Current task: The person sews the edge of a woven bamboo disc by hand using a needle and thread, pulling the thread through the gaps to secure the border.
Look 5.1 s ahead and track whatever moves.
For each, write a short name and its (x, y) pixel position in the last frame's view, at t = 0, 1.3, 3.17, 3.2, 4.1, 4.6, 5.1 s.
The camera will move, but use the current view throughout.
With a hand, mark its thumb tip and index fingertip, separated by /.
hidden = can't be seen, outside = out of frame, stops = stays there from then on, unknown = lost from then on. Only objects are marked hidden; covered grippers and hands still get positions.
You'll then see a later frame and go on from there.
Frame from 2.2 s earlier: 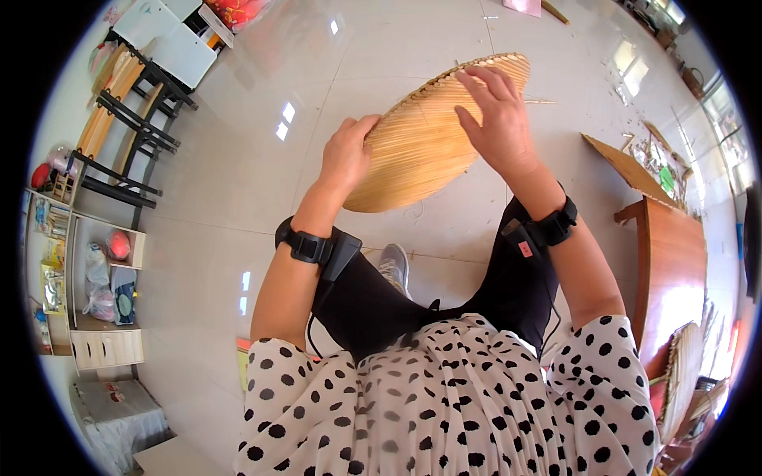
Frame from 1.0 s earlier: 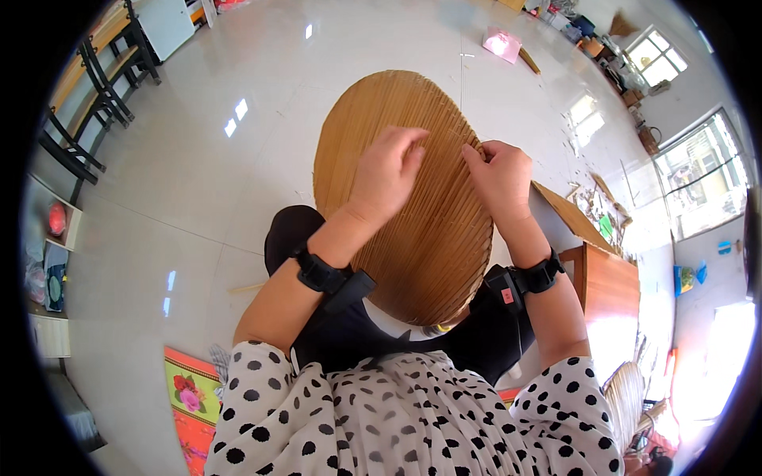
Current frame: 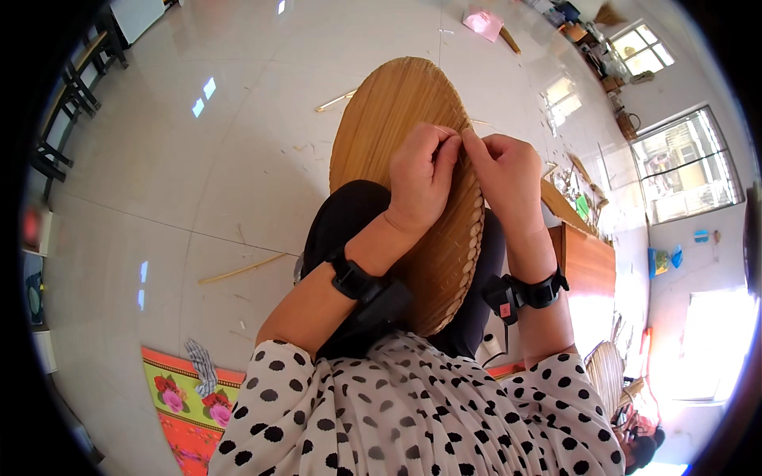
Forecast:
round woven bamboo disc: (407, 190) (410, 191) (410, 194) (410, 195) (414, 191) (431, 180) (420, 168)
left hand: (454, 142)/(454, 142) (459, 133)/(459, 138) (452, 127)/(450, 132) (454, 126)/(451, 132) (415, 113)/(414, 111) (188, 347)/(183, 348) (262, 391)/(260, 393)
right hand: (471, 135)/(480, 159) (475, 130)/(487, 161) (470, 125)/(480, 155) (469, 125)/(479, 155) (463, 116)/(475, 133) (499, 99)/(521, 120) (477, 70)/(503, 82)

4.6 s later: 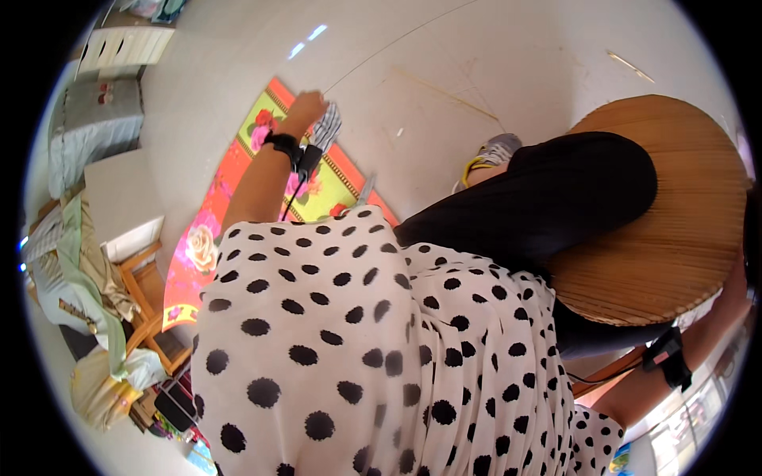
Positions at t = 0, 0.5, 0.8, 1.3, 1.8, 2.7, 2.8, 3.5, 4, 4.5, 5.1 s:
round woven bamboo disc: (661, 212) (664, 196) (662, 189) (661, 196) (669, 185) (693, 210) (692, 212) (679, 207) (660, 198) (646, 192) (670, 208)
knife with cloth-wrapped handle: (326, 125) (326, 125) (326, 125) (327, 126) outside (697, 201) (696, 199) (650, 101) (307, 124) (319, 171) hidden
left hand: (332, 106)/(324, 104) (353, 192)/(349, 192) (338, 156)/(332, 159) (327, 128)/(325, 134) outside (692, 174)/(694, 157) (693, 173)/(695, 160) (617, 68)/(601, 47) (306, 121)/(301, 126) (322, 133)/(315, 133) (689, 215)/(715, 182)

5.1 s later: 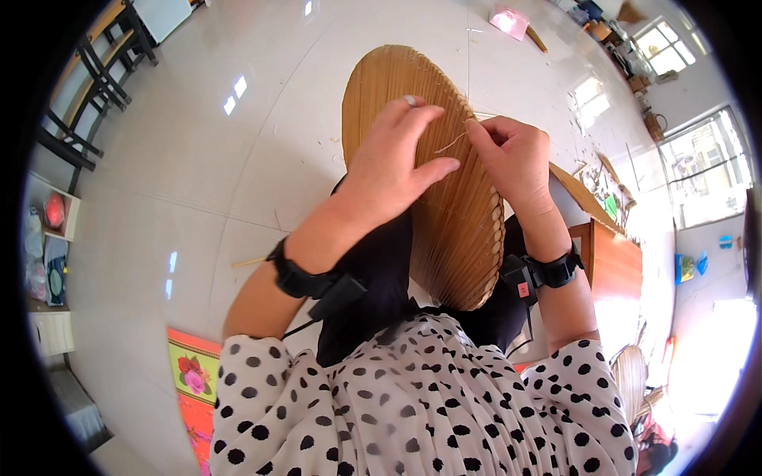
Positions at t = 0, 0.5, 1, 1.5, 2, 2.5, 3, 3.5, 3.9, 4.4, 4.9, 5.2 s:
round woven bamboo disc: (431, 176) (441, 160) (449, 158) (457, 157) (454, 160) (441, 155) (438, 160) (440, 166) (440, 166) (440, 162) (444, 166) (449, 173)
thin pale sewing thread: (451, 143) (440, 133) (448, 130) (438, 120) (464, 116) (472, 104) (460, 108) (488, 121) (485, 120) (495, 124) (461, 125) (480, 123)
left hand: (442, 162)/(432, 114) (420, 135)/(421, 136) (421, 116)/(421, 122) (411, 109)/(414, 112) (451, 104)/(453, 109) (459, 97)/(461, 101) (432, 82)/(431, 73) (482, 136)/(479, 133) (476, 139)/(474, 136) (483, 127)/(488, 119) (431, 102)/(435, 103) (274, 129)/(277, 113)
right hand: (472, 126)/(478, 134) (462, 129)/(469, 138) (463, 126)/(472, 143) (464, 134)/(468, 141) (477, 103)/(491, 127) (486, 106)/(498, 125) (486, 141)/(489, 139) (497, 146)/(501, 140) (499, 145)/(503, 140) (496, 144)/(503, 139) (494, 144)/(499, 139) (501, 140)/(502, 138)

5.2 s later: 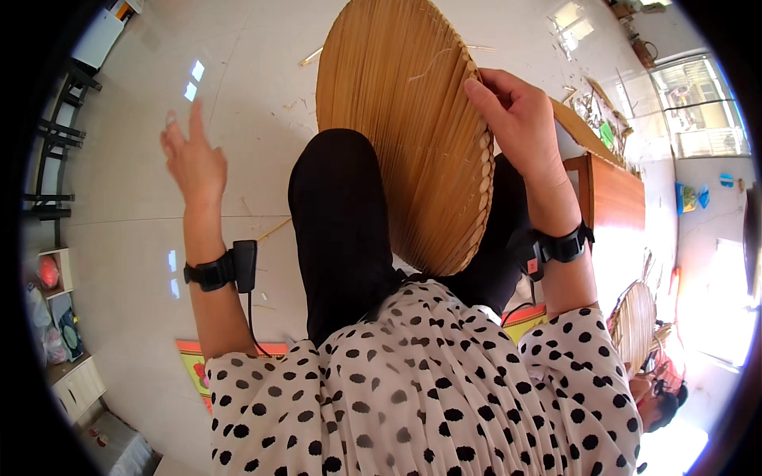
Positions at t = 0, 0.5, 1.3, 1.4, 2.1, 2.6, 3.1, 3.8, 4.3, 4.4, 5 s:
round woven bamboo disc: (407, 133) (414, 123) (318, 164) (310, 167) (319, 160) (397, 133) (426, 141) (401, 138) (386, 141) (379, 141) (371, 139)
thin pale sewing thread: (431, 65) (431, 65) (431, 65) (431, 65) (431, 65) (431, 65) (431, 65) (446, 58) (414, 38) stops
left hand: (206, 130)/(204, 112) (334, 110)/(302, 55) (193, 87)/(235, 115) (175, 93)/(218, 120) (212, 118)/(209, 139) (354, 70)/(357, 82) (417, 83)/(410, 46) (429, 63)/(431, 72) (387, 19)/(392, 28) (387, 12)/(395, 21) (386, 11)/(390, 18)
right hand: (468, 85)/(470, 80) (465, 108)/(479, 79) (284, 258)/(267, 159) (283, 271)/(259, 173) (294, 265)/(267, 197) (374, 89)/(386, 56) (455, 69)/(457, 67) (458, 62)/(459, 61) (439, 59)/(448, 54) (432, 59)/(444, 52) (415, 55)/(441, 56)

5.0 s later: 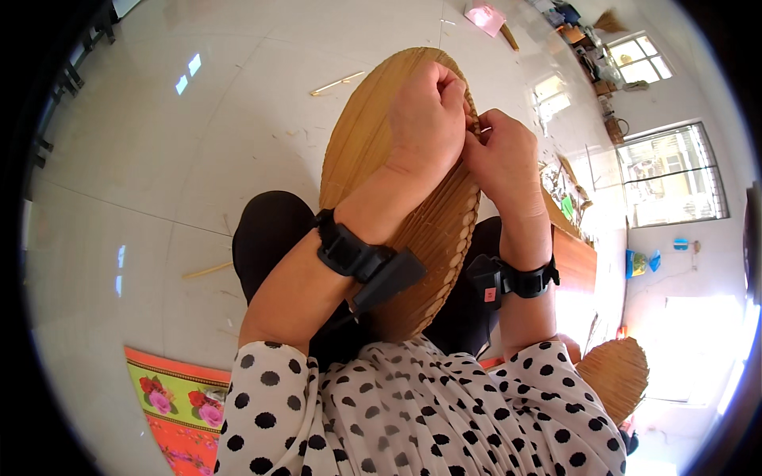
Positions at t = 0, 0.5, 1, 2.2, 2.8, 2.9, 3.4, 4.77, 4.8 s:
round woven bamboo disc: (402, 193) (413, 195) (373, 212) (351, 100) (447, 161) (450, 158) (424, 138) (417, 163) (417, 164)
thin pale sewing thread: (469, 119) (452, 110) hidden hidden hidden hidden hidden hidden hidden
left hand: (458, 87)/(458, 94) (450, 79)/(444, 83) (360, 82)/(343, 109) (204, 99)/(212, 88) (337, 204)/(321, 153) (335, 175)/(324, 129) (339, 49)/(348, 28) (428, 92)/(412, 80) (432, 94)/(415, 82)
right hand: (464, 132)/(479, 136) (468, 127)/(480, 140) (378, 196)/(378, 140) (502, 106)/(513, 85) (538, 94)/(514, 87) (545, 99)/(518, 92) (539, 101)/(508, 103) (475, 113)/(478, 96) (473, 115)/(476, 96)

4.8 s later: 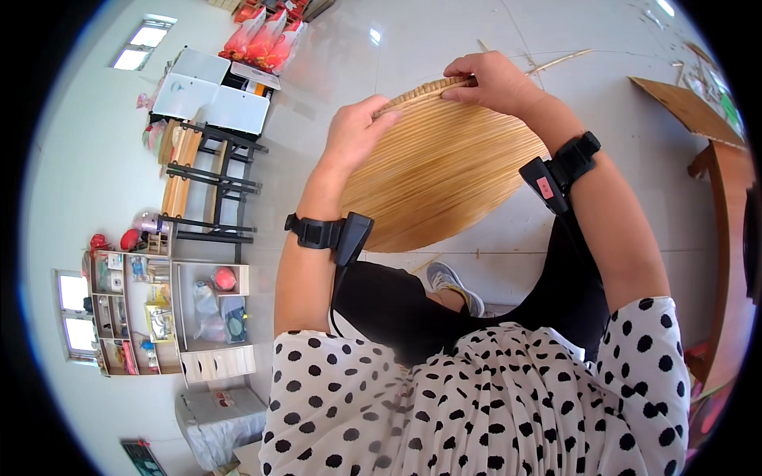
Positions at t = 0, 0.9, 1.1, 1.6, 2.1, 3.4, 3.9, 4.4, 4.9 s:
round woven bamboo disc: (435, 164) (425, 167) (425, 169) (432, 171) (425, 166) (421, 161) (418, 164) (414, 192) (417, 200)
left hand: (397, 115)/(391, 112) (342, 145)/(348, 145) (360, 155)/(355, 144) (379, 144)/(372, 139) (357, 160)/(349, 150) (362, 166)/(353, 157) (365, 162)/(354, 147) (357, 173)/(347, 148) (242, 320)/(225, 278)
right hand: (448, 95)/(450, 74) (429, 94)/(437, 75) (431, 97)/(438, 72) (441, 97)/(449, 70) (461, 30)/(440, 1) (514, 38)/(503, 26) unknown

